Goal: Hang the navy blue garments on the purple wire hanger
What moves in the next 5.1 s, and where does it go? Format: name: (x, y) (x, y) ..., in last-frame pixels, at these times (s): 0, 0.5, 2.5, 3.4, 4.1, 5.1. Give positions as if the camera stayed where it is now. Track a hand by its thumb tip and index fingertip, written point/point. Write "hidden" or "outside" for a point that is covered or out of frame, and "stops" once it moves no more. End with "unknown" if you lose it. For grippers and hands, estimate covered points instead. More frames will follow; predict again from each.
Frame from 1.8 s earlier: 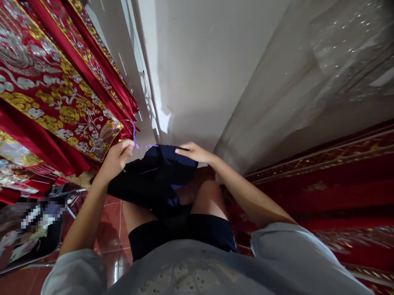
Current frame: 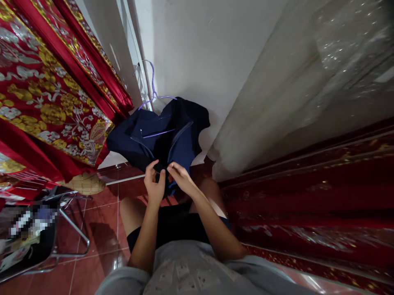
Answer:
navy blue dress: (161, 141) (159, 141) (158, 145) (170, 176) (168, 161) (173, 152)
left hand: (164, 169)/(158, 162) (160, 168)/(145, 160) (118, 155)/(121, 157) (163, 169)/(165, 163) (146, 173)/(140, 183) (131, 126)/(137, 124)
right hand: (167, 167)/(170, 172) (169, 165)/(171, 175) (166, 149)/(166, 155) (167, 152)/(165, 150) (167, 127)/(165, 130) (206, 110)/(204, 105)

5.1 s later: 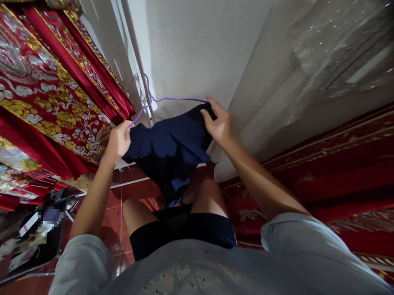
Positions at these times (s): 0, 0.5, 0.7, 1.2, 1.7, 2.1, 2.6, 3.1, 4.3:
navy blue dress: (171, 152) (174, 149) (174, 150) (174, 147) (170, 143) (153, 180) (154, 156) (161, 136) (158, 142)
purple wire hanger: (154, 107) (151, 106) (149, 107) (153, 106) (147, 96) (144, 149) (125, 118) (136, 93) (139, 113)
left hand: (132, 128)/(137, 127) (127, 126)/(128, 122) (132, 123)/(132, 121) (123, 129)/(124, 127) (139, 121)/(143, 115) (151, 161)/(154, 162) (109, 138)/(109, 132) (144, 148)/(145, 137) (158, 170)/(159, 166)
right hand: (199, 112)/(198, 109) (196, 97)/(195, 114) unknown

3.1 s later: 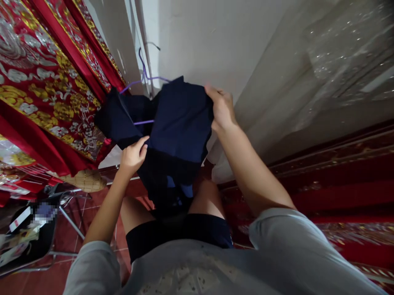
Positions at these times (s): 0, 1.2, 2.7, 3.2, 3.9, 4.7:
navy blue dress: (165, 135) (161, 141) (150, 145) (166, 162) (168, 168) (164, 162)
purple wire hanger: (145, 86) (147, 109) stops
left hand: (146, 146)/(148, 135) (160, 170)/(160, 166) unknown
right hand: (203, 83)/(198, 94) (162, 164)/(162, 170) (158, 149)/(159, 155) (162, 170)/(161, 161) (170, 126)/(165, 125) (178, 133)/(187, 136)

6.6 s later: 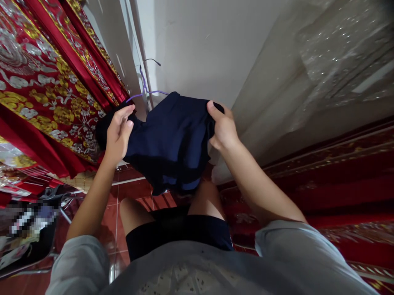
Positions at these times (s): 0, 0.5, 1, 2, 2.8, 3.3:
navy blue dress: (167, 141) (158, 148) (143, 193) (160, 147) (161, 141) (162, 142)
purple wire hanger: (146, 95) (121, 100) (132, 156) (146, 102) (156, 109) (156, 109)
left hand: (134, 125)/(135, 107) (106, 115)/(121, 115) (140, 158)/(145, 165) (151, 154)/(151, 142) (162, 168)/(151, 161) (167, 174)/(167, 173)
right hand: (209, 98)/(202, 103) (179, 109)/(171, 112) (161, 145)/(155, 130) (197, 108)/(192, 115) (164, 164)/(165, 177) (165, 169)/(165, 176)

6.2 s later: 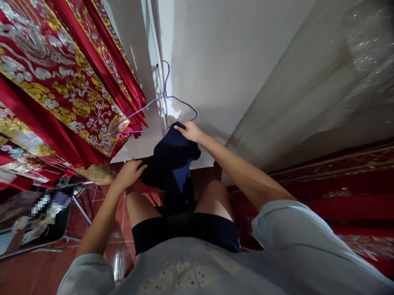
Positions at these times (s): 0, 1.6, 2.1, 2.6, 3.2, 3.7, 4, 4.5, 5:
navy blue dress: (171, 162) (177, 155) (187, 147) (187, 143) (177, 183) (158, 170) (169, 132) (172, 143) (168, 133)
purple wire hanger: (161, 107) (174, 100) (165, 99) (170, 96) (147, 118) (141, 137) (154, 74) (161, 101) (160, 102)
left hand: (147, 165)/(144, 171) (144, 112)/(151, 113) (143, 111)/(146, 115) (146, 120)/(147, 116) (155, 121)/(164, 122) (140, 137)/(139, 137) (144, 132)/(143, 119) (164, 156)/(161, 164) (169, 161)/(155, 152)

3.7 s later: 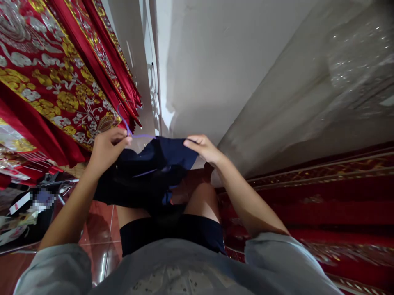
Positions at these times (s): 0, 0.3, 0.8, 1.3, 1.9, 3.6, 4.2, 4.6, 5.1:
navy blue dress: (148, 172) (160, 133) (164, 145) (161, 134) (162, 136) (153, 139) (161, 179) (170, 162) (158, 159)
purple wire hanger: (131, 138) (147, 73) (153, 102) stops
left hand: (130, 137)/(130, 137) (134, 132)/(135, 119) (155, 158)/(152, 165) (160, 162)/(146, 152) (162, 166)/(163, 162) unknown
right hand: (181, 142)/(181, 148) (206, 72)/(201, 80) (213, 112)/(211, 109) (163, 163)/(167, 169) (166, 165)/(167, 170) (160, 147)/(162, 152) (158, 166)/(155, 165) (168, 121)/(163, 116) (172, 128)/(182, 132)

